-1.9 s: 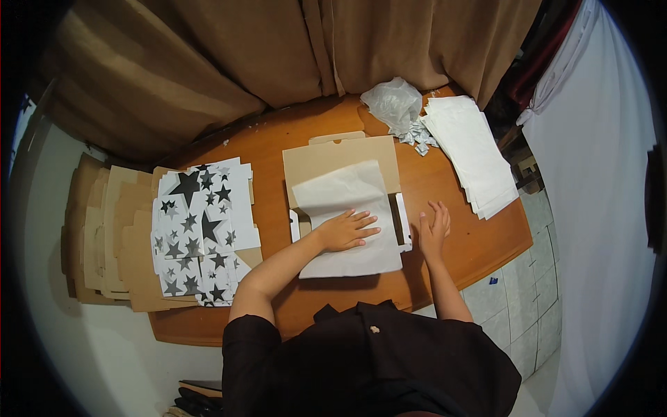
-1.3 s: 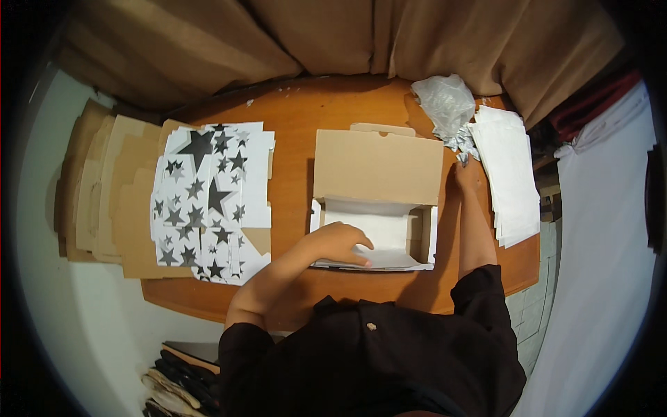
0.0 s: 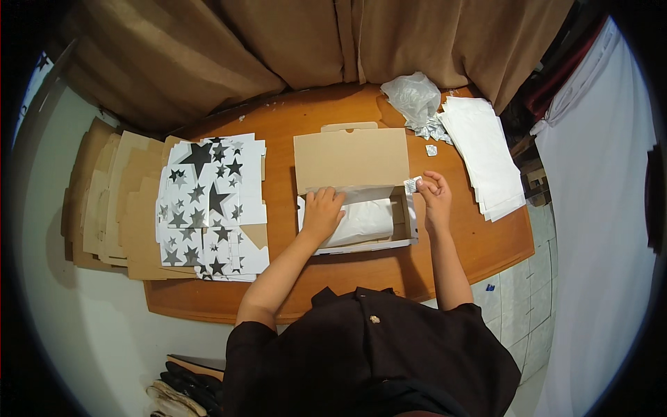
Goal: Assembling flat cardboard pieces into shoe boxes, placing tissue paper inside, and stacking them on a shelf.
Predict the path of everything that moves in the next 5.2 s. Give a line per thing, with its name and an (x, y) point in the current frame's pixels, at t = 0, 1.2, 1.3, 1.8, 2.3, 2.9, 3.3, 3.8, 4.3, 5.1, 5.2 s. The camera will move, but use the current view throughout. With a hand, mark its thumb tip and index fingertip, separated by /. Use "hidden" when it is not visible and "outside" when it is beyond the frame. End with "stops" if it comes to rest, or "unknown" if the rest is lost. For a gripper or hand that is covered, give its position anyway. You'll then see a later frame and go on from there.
star-patterned shoe box: (356, 203) (356, 203) (356, 203) (356, 203) (357, 199) (354, 224) (350, 221) (351, 217) stops
white tissue paper sheet: (361, 219) (348, 226) (348, 227) (350, 229) (350, 229) (350, 229) hidden hidden hidden hidden hidden
small silica gel packet: (412, 186) (351, 235) (351, 235) (351, 235) (351, 235) hidden hidden hidden hidden hidden hidden
left hand: (344, 214)/(343, 201) (340, 240)/(333, 238) (326, 230)/(323, 225) (344, 261)/(343, 248) (340, 253)/(342, 248) (349, 258)/(355, 252) (352, 269)/(351, 264) (323, 250)/(311, 226) (325, 253)/(313, 231) (329, 250)/(322, 236) (331, 253)/(329, 241)
right hand: (418, 182)/(424, 173) (361, 223)/(364, 210) (367, 216)/(371, 198) (407, 157)/(428, 147) (407, 138)/(428, 135) (393, 212)/(431, 185) (381, 250)/(395, 233) (379, 250)/(391, 235) (381, 251)/(391, 234) (385, 242)/(384, 234) (380, 248)/(378, 241)

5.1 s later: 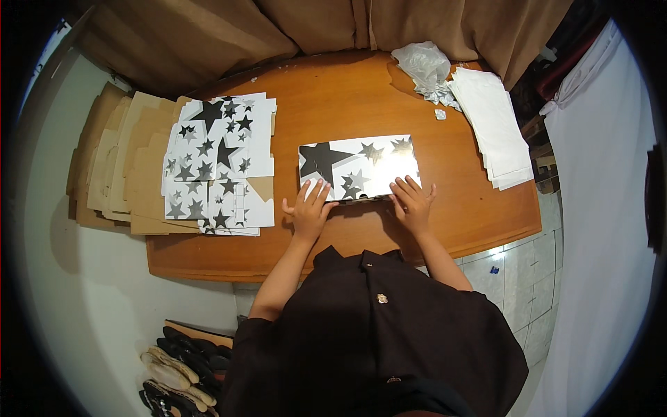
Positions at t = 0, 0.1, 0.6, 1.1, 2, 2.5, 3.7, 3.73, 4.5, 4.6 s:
star-patterned shoe box: (359, 169) (358, 169) (359, 169) (359, 170) (340, 178) (332, 199) (181, 405) outside hidden hidden
left hand: (335, 205)/(329, 189) (337, 207)/(336, 194) (351, 213)/(356, 204) (352, 211)/(353, 205) (331, 206)/(332, 201) (328, 237)/(306, 216) outside outside unknown
right hand: (392, 198)/(391, 189) (387, 204)/(385, 195) (372, 209)/(366, 202) (369, 211)/(366, 204) (384, 159)/(390, 145) (391, 209)/(388, 204) (254, 322)/(211, 312) (255, 333)/(210, 325) unknown

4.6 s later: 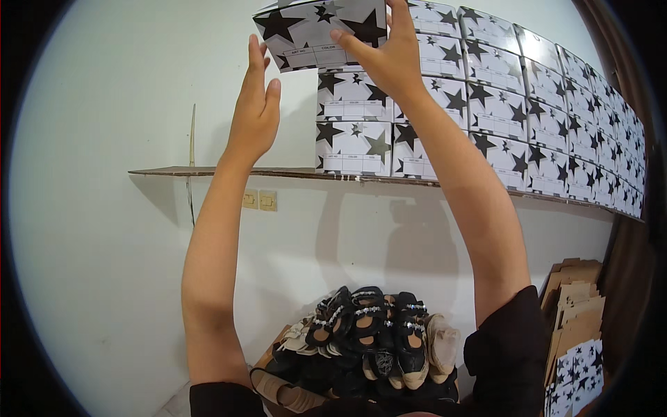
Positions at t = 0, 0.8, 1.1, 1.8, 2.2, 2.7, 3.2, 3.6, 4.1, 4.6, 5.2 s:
star-patterned shoe box: (321, 31) (332, 21) (344, 14) (352, 26) (347, 29) hidden hidden hidden hidden hidden hidden
left hand: (278, 80)/(253, 38) (299, 27)/(287, 10) (329, 36)/(305, 17) (344, 62)/(322, 45) (327, 77)/(309, 51) (283, 329)/(288, 314) (393, 406)/(401, 396) outside outside unknown
right hand: (343, 34)/outside (357, 20)/(359, 5) (359, 31)/(370, 9) (341, 49)/(350, 25) (358, 84)/(362, 54) (394, 267)/(396, 235) outside/(504, 409) unknown

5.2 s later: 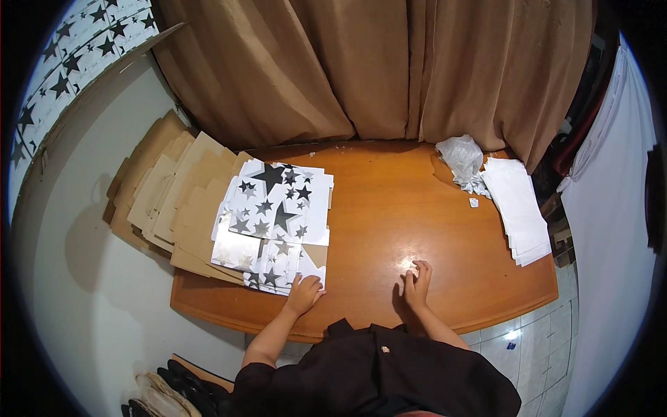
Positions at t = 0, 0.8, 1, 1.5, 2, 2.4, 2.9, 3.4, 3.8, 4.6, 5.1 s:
star-patterned folding shoe box: (274, 224) (286, 214) (286, 206) (306, 223) (364, 244) (359, 268) (372, 286) (382, 284) (380, 285) (380, 273) (387, 277)
left hand: (323, 293)/(319, 289) (290, 239)/(290, 238) (243, 218)/(245, 218) (224, 229)/(227, 209) (262, 263)/(273, 246) (277, 274)/(300, 267) (301, 246)/(326, 243) (314, 246)/(331, 252) (317, 244)/(337, 249) (324, 255)/(340, 255) (328, 258)/(341, 260)
right hand: (409, 273)/(413, 263) (398, 263)/(401, 254) (379, 256)/(382, 246) (397, 250)/(365, 249) (423, 250)/(413, 256) (429, 260)/(412, 262) (432, 276)/(422, 284) (441, 274)/(433, 279) (439, 264)/(433, 267) (429, 279)/(444, 247) (462, 291)/(463, 257)

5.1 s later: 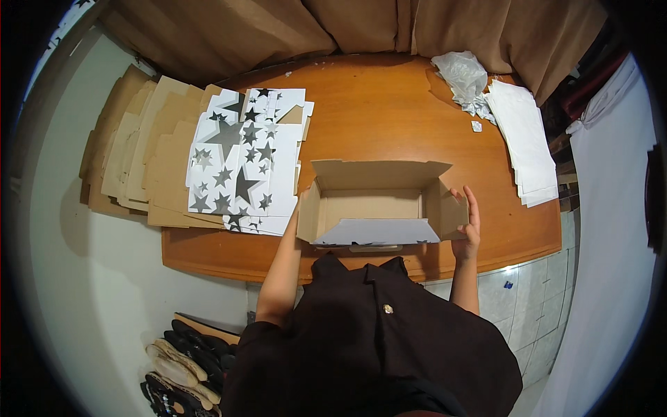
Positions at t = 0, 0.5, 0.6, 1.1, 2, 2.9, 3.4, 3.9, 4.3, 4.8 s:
left hand: (309, 187)/(325, 186) (320, 190)/(313, 180) (319, 192)/(317, 179) (284, 180)/(279, 170) (362, 250)/(359, 217) (321, 216)/(324, 187) (317, 213)/(296, 179) (337, 220)/(312, 183) (339, 223)/(319, 192) (310, 217)/(316, 212)
right hand: (462, 230)/(465, 188) (460, 232)/(461, 190) (460, 233)/(462, 193) (444, 229)/(443, 188) (468, 216)/(462, 188) (410, 223)/(433, 178) (418, 237)/(444, 194) (413, 236)/(433, 202) (411, 225)/(433, 197) (418, 217)/(431, 200)

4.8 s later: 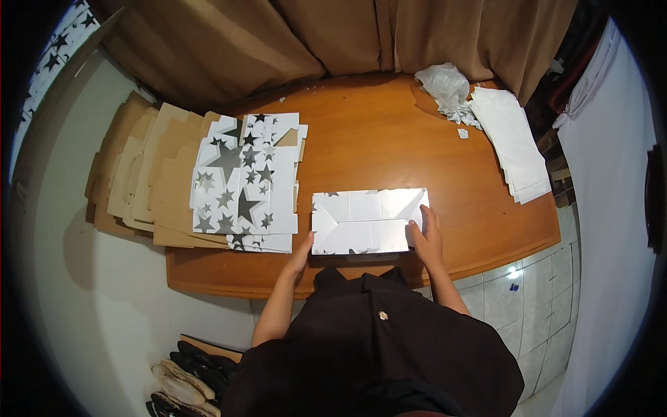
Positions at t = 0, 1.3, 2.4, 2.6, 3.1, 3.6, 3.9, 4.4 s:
star-patterned folding shoe box: (369, 221) (406, 204) (396, 175) (394, 171) (404, 173) stops
white tissue paper sheet: hidden (515, 141) (515, 141) (515, 141) (517, 142) (524, 156) (510, 189) (457, 153)
left hand: (310, 232)/(316, 228) (367, 243)/(365, 214) (370, 227)/(361, 221) (371, 224)/(364, 219) (379, 224)/(372, 211) (423, 196)/(423, 180) (469, 201)/(486, 191) (391, 110)/(400, 121)
right hand: (413, 224)/(424, 207) (458, 202)/(461, 195) (416, 241)/(417, 228) (423, 232)/(424, 211) (511, 194)/(514, 188) (505, 195)/(505, 191) (483, 231)/(483, 222) (488, 227)/(508, 211)

